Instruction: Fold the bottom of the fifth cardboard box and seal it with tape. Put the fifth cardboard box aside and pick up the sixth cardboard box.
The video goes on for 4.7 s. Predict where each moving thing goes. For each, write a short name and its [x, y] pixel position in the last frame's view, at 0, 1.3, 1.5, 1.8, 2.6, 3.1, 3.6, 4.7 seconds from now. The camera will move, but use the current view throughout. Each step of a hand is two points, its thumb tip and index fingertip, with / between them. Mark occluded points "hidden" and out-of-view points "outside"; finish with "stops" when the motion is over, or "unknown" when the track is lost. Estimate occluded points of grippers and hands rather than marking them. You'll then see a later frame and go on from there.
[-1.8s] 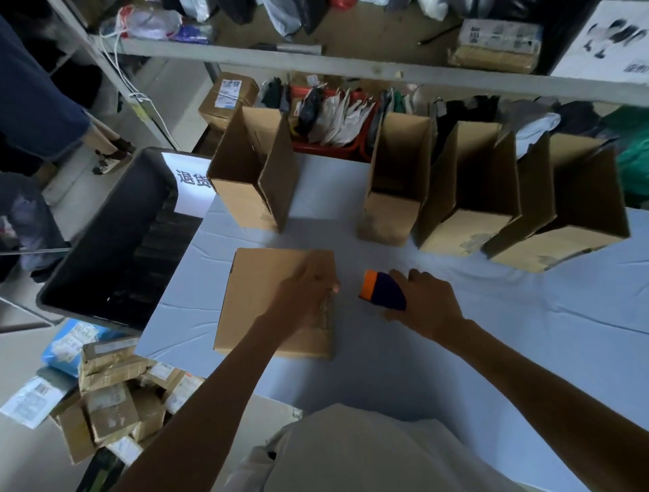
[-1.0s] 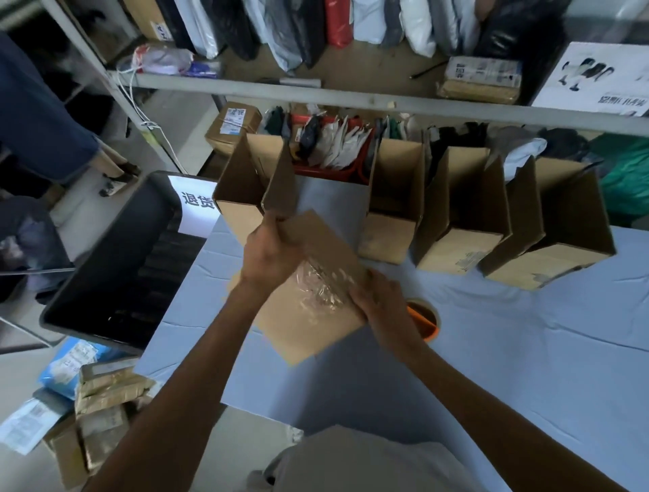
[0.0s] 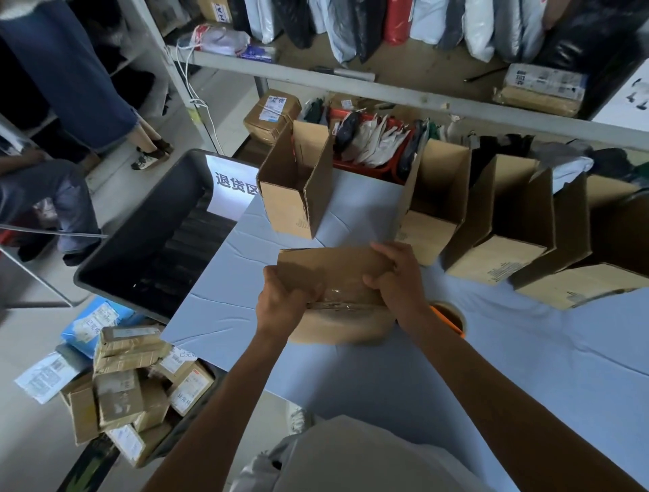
brown cardboard box: [336, 293] [324, 303] [322, 302] [323, 303] [324, 301] [328, 304] [340, 283] [316, 312]
left hand: [324, 286]/[291, 275] [308, 274]/[316, 279] [312, 270]/[325, 263] [322, 285]/[322, 262] [330, 287]/[329, 252] [330, 276]/[335, 270] [301, 287]/[292, 264] [365, 260]/[358, 253]
right hand: [365, 275]/[372, 241] [335, 285]/[334, 277] [338, 275]/[334, 265] [338, 278]/[334, 263] [331, 285]/[339, 262] [343, 269]/[338, 269] [391, 246]/[390, 230] [379, 271]/[380, 264]

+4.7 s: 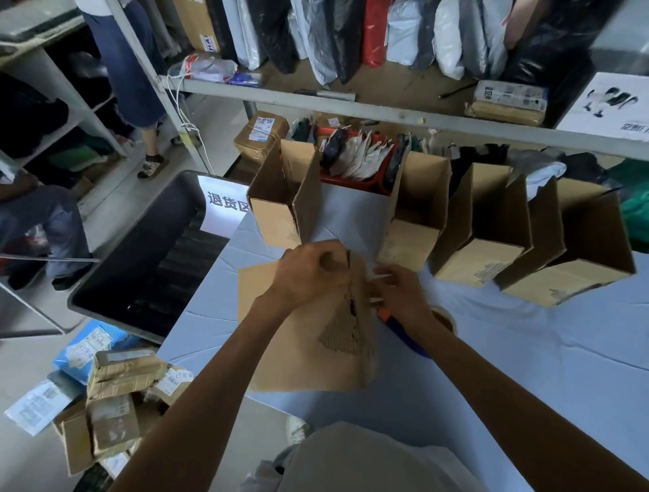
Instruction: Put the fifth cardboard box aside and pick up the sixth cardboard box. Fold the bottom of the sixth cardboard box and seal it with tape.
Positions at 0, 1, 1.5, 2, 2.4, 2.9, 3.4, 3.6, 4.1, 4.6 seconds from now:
brown cardboard box: [308, 320] [317, 335] [306, 326] [312, 332] [312, 332] [312, 332] [312, 332] [312, 332] [309, 328] [307, 328]
orange and blue tape dispenser: [416, 331] [416, 331] [416, 317] [422, 298] [420, 301] [407, 303] [413, 325] [423, 326] [416, 330] [408, 334]
left hand: [353, 267]/[346, 261] [372, 300]/[365, 298] [363, 302]/[366, 284] [397, 270]/[401, 273] [379, 271]/[387, 275] [346, 294]/[354, 291] [313, 317]/[329, 321] [322, 322]/[337, 330] [339, 318]/[329, 328] [350, 323]/[316, 301]
right hand: [367, 277]/[368, 271] [362, 328]/[367, 342] [408, 333]/[420, 321] [421, 319]/[428, 284] [408, 336]/[433, 288] [398, 331]/[411, 286] [410, 348]/[413, 320] [420, 352]/[421, 320] [418, 352]/[415, 319] [416, 355]/[410, 326]

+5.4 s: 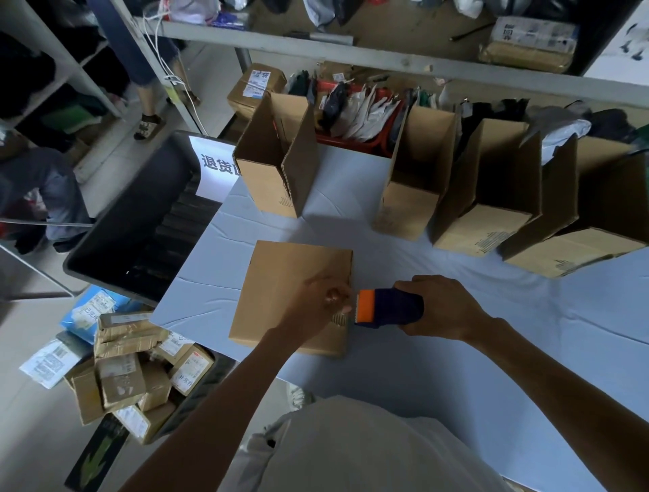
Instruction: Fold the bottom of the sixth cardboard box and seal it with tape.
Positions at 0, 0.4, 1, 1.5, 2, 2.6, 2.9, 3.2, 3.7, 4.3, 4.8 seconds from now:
orange and blue tape dispenser: [389, 307] [378, 307] [400, 313] [406, 317] [394, 295] [396, 292] [410, 288] [402, 281] [392, 282] [382, 287] [415, 280]
left hand: [349, 305]/[351, 298] [343, 302]/[344, 294] [349, 300]/[353, 294] [352, 288]/[353, 295] [349, 270]/[364, 276] [311, 274]/[322, 280] [307, 278]/[324, 281] [327, 266]/[326, 277] [329, 270]/[315, 273] [344, 281]/[344, 277] [350, 289]/[367, 285]
right hand: [400, 328]/[394, 300] [388, 317]/[386, 296] [407, 325]/[408, 301] [407, 336]/[410, 305] [392, 315]/[398, 265] [396, 315]/[397, 272] [406, 310]/[409, 277] [404, 302]/[403, 264] [398, 302]/[394, 267] [395, 308]/[390, 279] [407, 302]/[422, 269]

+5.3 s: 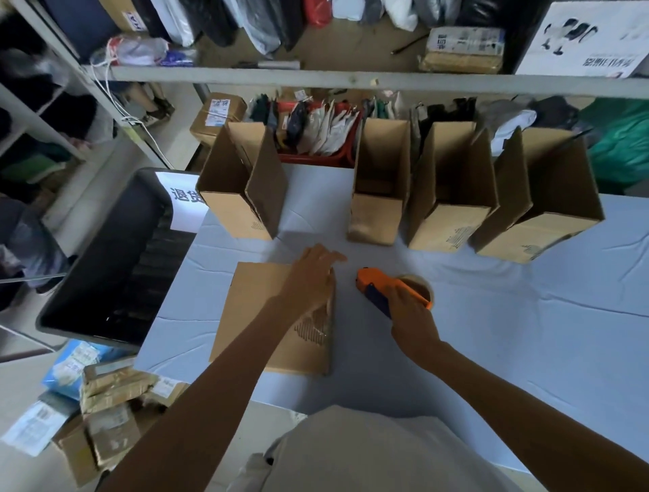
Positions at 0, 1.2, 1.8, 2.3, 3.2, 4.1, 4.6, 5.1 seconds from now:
brown cardboard box: [274, 318] [293, 295] [289, 302] [287, 300] [286, 299] [286, 296] [300, 293] [302, 269]
left hand: [331, 269]/[344, 252] [288, 288]/[252, 277] [274, 268]/[243, 264] [275, 271]/[281, 271] [284, 288]/[276, 267] [272, 299]/[276, 253] [243, 250]/[240, 228] [266, 253]/[266, 260]
right hand: [393, 308]/[385, 280] [319, 271]/[325, 234] [291, 279]/[296, 244] [290, 277]/[291, 273] [295, 291]/[297, 261] [284, 284]/[301, 256] [305, 270]/[329, 252] [314, 268]/[342, 225]

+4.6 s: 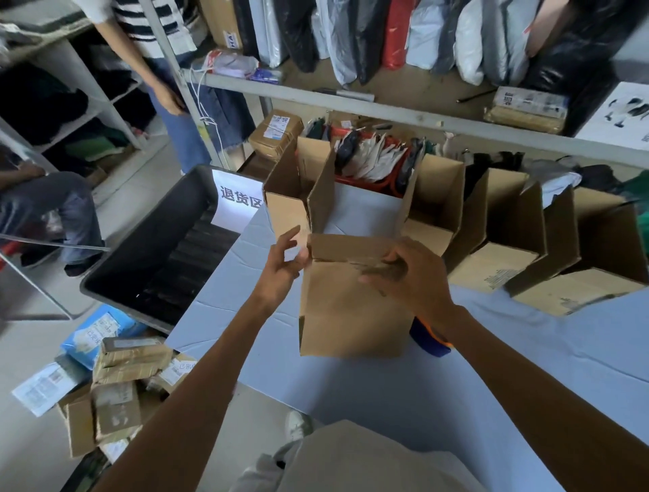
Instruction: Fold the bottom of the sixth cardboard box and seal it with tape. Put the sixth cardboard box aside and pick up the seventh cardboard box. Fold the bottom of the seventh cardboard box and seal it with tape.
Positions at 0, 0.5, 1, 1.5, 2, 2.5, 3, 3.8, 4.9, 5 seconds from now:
brown cardboard box: [355, 296] [358, 275] [369, 290] [363, 218] [361, 197] stops
brown cardboard box: [299, 189] [299, 189] [299, 189] [299, 189] [299, 189] [301, 190] [278, 241] [307, 316] [322, 315] [323, 315]
left hand: [305, 249]/[304, 229] [324, 255]/[322, 262] [344, 259]/[332, 267] [333, 224]/[334, 208] [339, 190]/[343, 179] [312, 197]/[311, 188] [249, 203]/[272, 213] [313, 254]/[321, 261] [374, 303]/[379, 303] [377, 302]/[386, 282]
right hand: [361, 276]/[386, 265] [375, 274]/[399, 242] [405, 280]/[396, 243] [381, 233]/[387, 208] [375, 208]/[382, 180] [376, 187]/[386, 175] [286, 241]/[289, 184] [349, 276]/[372, 256] [371, 331]/[374, 339] [374, 329]/[378, 336]

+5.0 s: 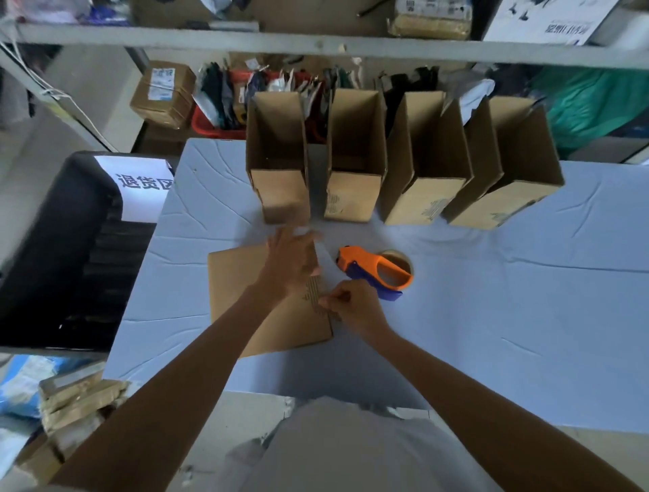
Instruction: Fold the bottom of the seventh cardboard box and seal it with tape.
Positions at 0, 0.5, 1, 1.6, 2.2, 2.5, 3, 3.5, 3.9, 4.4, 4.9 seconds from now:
orange and blue tape dispenser: [375, 272] [373, 260] [370, 258] [362, 268] [344, 279] [382, 277] [377, 270] [362, 278] [338, 275] [364, 274] [375, 267]
left hand: [321, 270]/[325, 246] [304, 255]/[291, 221] [340, 242]/[345, 243] [317, 256]/[321, 262] [290, 277]/[299, 284] [276, 273]/[279, 282] [295, 270]/[289, 276] [311, 280]/[306, 266] [306, 277]/[307, 265] [306, 282]/[320, 276] [327, 251]/[343, 261]
right hand: [323, 299]/[329, 304] [376, 278]/[376, 258] [379, 282]/[379, 247] [358, 297]/[365, 254] [349, 306]/[349, 265] [379, 304]/[381, 269] [382, 294]/[384, 261] [369, 296]/[365, 270] [350, 282]/[346, 262] [367, 288]/[370, 264] [373, 297]/[374, 243]

